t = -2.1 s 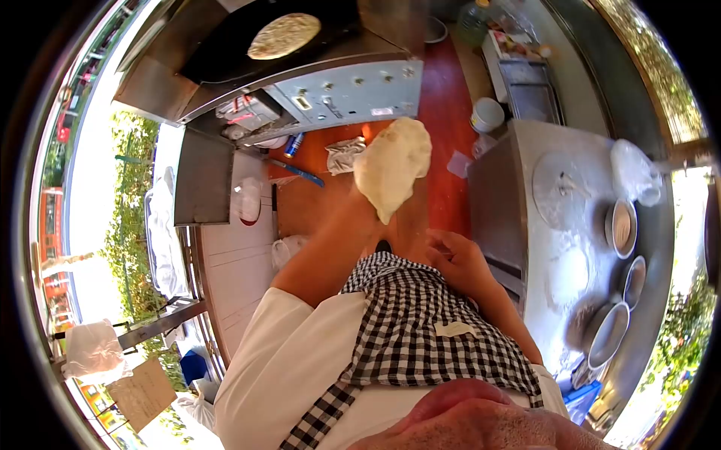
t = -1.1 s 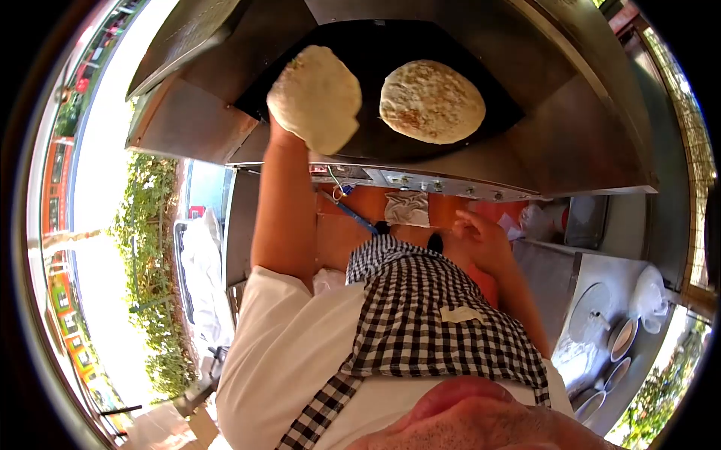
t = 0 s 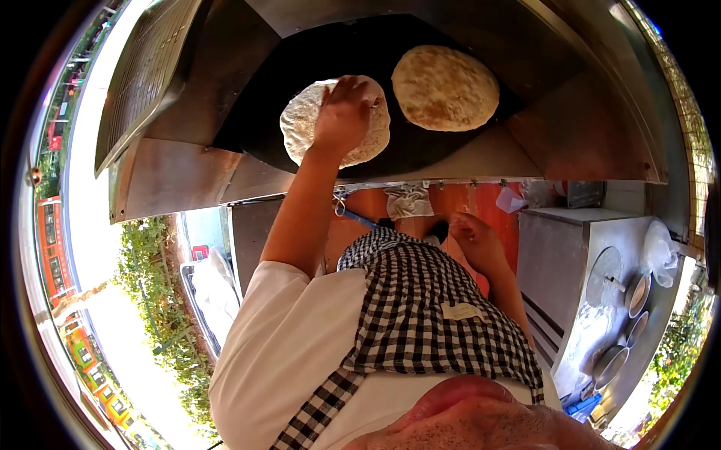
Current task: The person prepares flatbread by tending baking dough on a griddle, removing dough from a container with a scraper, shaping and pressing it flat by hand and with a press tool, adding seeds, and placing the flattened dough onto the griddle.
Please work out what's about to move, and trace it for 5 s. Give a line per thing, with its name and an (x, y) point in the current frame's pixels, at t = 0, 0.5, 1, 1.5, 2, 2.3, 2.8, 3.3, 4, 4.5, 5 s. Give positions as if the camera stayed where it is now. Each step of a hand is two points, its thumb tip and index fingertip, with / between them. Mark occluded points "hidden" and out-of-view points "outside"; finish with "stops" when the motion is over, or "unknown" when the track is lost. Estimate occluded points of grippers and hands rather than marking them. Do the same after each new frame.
pale round flatbread dough: (335, 121) (351, 123) (357, 124) (377, 126) (385, 128) (399, 128) (424, 123) (438, 114) (444, 102) (466, 102) (463, 95)
left hand: (365, 103)/(364, 82) (371, 100)/(345, 73) (371, 103)/(337, 78) (402, 170)/(391, 128) (383, 168)/(355, 123) (384, 177)/(360, 128) (441, 192)/(433, 141) (473, 171)/(472, 121) (493, 138)/(486, 93) (473, 126)/(463, 84) (494, 147)/(491, 104)
right hand: (452, 229)/(455, 215) (459, 232)/(462, 217) (452, 233)/(456, 217) (452, 238)/(456, 222) (448, 239)/(453, 222) (449, 241)/(454, 225) (450, 242)/(454, 227) (451, 245)/(456, 231) (451, 246)/(457, 232) (458, 248)/(463, 235) (453, 243)/(458, 228)

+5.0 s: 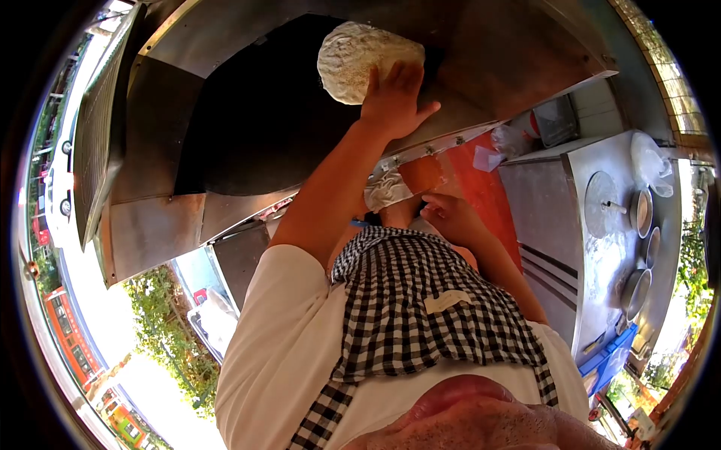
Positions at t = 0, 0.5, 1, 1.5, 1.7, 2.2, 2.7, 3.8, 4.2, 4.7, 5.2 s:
pale round flatbread dough: (367, 63) (377, 56) (387, 45) (383, 39) (383, 38) (350, 39) (350, 39) hidden hidden hidden hidden
left hand: (434, 104)/(417, 64) (436, 89)/(423, 52) (425, 92)/(411, 52) (411, 76)/(391, 42) (402, 74)/(382, 41) (343, 93)/(320, 66) (290, 181)/(270, 164) (448, 267)/(446, 243) (493, 289)/(495, 269) (479, 283)/(483, 263) (505, 273)/(507, 255)
right hand: (425, 214)/(427, 198) (433, 222)/(436, 208) (436, 215)/(438, 200) (436, 213)/(439, 199) (438, 217)/(439, 203) (438, 216)/(440, 202) (438, 209)/(438, 196) (517, 290)/(520, 276) (549, 305)/(551, 296) (542, 309)/(543, 299) (561, 324)/(562, 315)

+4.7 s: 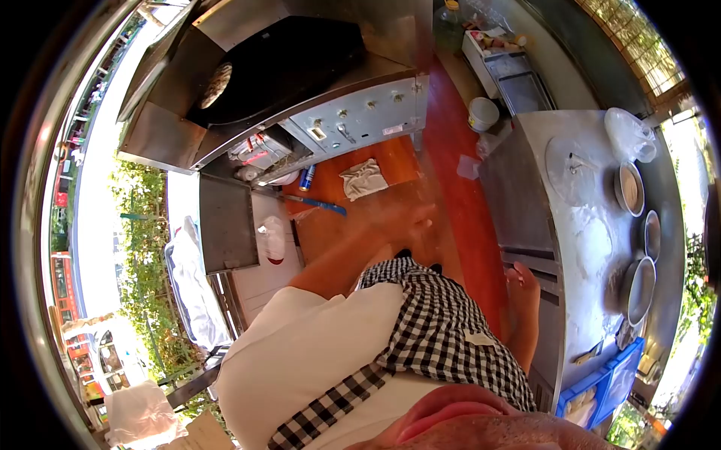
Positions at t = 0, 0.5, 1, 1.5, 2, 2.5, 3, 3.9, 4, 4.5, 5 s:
metal scraper with wooden handle: (588, 354) (588, 354) (588, 354) (598, 348) (601, 349) (604, 353) (604, 353) (604, 353) (604, 353) (603, 348) (619, 359)
left hand: (428, 224)/(433, 206) (465, 227)/(468, 211) (567, 285)/(572, 271) (576, 290)/(580, 278) (599, 290)/(603, 283) (608, 320)/(612, 313) (605, 349)/(608, 341) (603, 344)/(606, 336) (602, 347)/(605, 339) (596, 357)/(604, 345) (617, 366)/(621, 354)
right hand: (512, 273)/(515, 266) (542, 299)/(544, 294) (585, 351)/(583, 347) (593, 358)/(591, 359) (602, 357)/(600, 360) (591, 420)/(588, 428) (580, 435)/(578, 437) (590, 421)/(590, 426) (588, 421)/(587, 424) (591, 434)/(592, 435) (601, 419)/(602, 416)

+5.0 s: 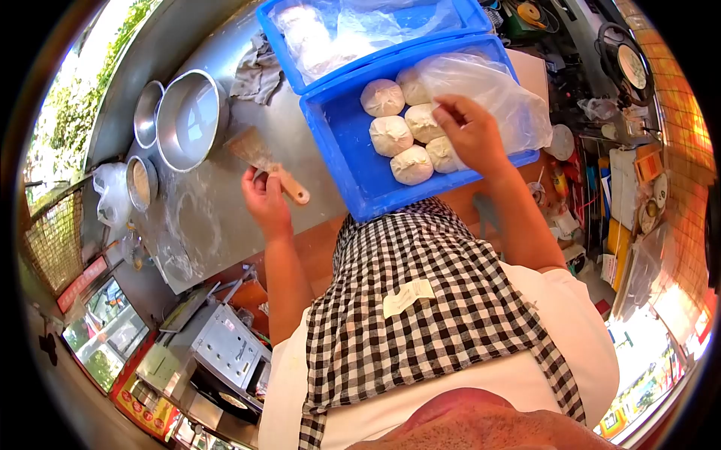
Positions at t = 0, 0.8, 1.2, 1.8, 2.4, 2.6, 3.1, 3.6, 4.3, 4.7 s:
metal scraper with wooden handle: (268, 164) (364, 100) (242, 108) (207, 130) (209, 125) (250, 110) (399, 126) (384, 184) (361, 160) (356, 159)
left hand: (276, 171)/(261, 162) (298, 168)/(291, 156) (257, 195)/(257, 187) (239, 219)/(241, 213) (237, 192)/(239, 185) (262, 185)/(263, 177) (354, 185)/(347, 172) (350, 187)/(348, 177) (406, 195)/(372, 161) (405, 197)/(373, 163)
right hand: (436, 114)/(436, 101) (401, 124)/(392, 114) (263, 106)/(264, 104) (201, 125)/(214, 134) (228, 117)/(225, 114) (292, 98)/(283, 100) (424, 119)/(420, 111) (390, 197)/(382, 186) (370, 162)/(358, 151) (365, 158)/(355, 149)

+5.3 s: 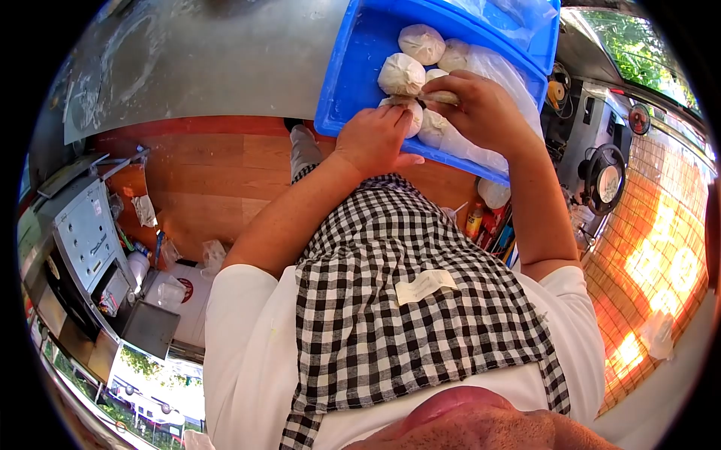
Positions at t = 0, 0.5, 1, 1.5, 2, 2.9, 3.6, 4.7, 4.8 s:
metal scraper with wooden handle: (424, 98) (424, 99) (419, 101) (422, 89) (482, 128) (463, 135) (459, 132) (449, 127) (440, 123)
left hand: (417, 159)/(409, 113) (416, 159)/(408, 116) (416, 157)/(407, 113) (416, 157)/(410, 115) (412, 156)/(428, 123) (404, 151)/(423, 122) (403, 149)/(422, 123) (400, 157)/(395, 93) (401, 160)/(392, 91)
right hand: (435, 104)/(429, 89) (433, 107)/(428, 93) (426, 109)/(423, 94) (427, 93)/(424, 83) (499, 125)/(497, 127) (472, 135)/(478, 135) (465, 130)/(469, 131) (462, 125)/(458, 125) (455, 120)/(449, 120)

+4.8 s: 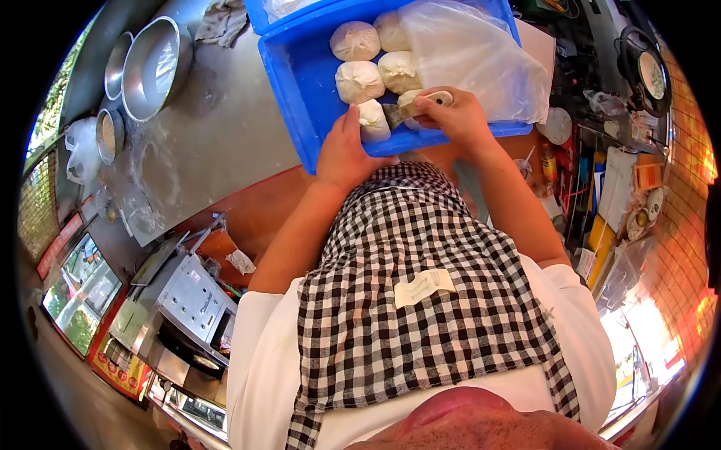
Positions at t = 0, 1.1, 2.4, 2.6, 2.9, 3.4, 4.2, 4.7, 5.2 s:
metal scraper with wooden handle: (410, 109) (428, 89) (485, 125) (483, 109) (465, 81) (269, 128) (219, 140) (196, 148) (200, 145)
white dough ball: (372, 120) (224, 91) (230, 21) (230, 24) (214, 14) (166, 149) (159, 169) (160, 178) (155, 188)
left hand: (395, 162)/(352, 105) (175, 91)/(214, 64) (245, 21)/(209, 23) (245, 25)/(219, 22) (212, 12)/(205, 7) (153, 150)/(150, 145) (169, 162)/(148, 152) (186, 172)/(163, 157) (164, 198)/(144, 189)
right hand: (419, 99)/(420, 99) (482, 86)/(471, 82) (527, 137)/(518, 128) (526, 118)/(517, 111) (517, 88)/(507, 81) (290, 117)/(299, 109) unknown

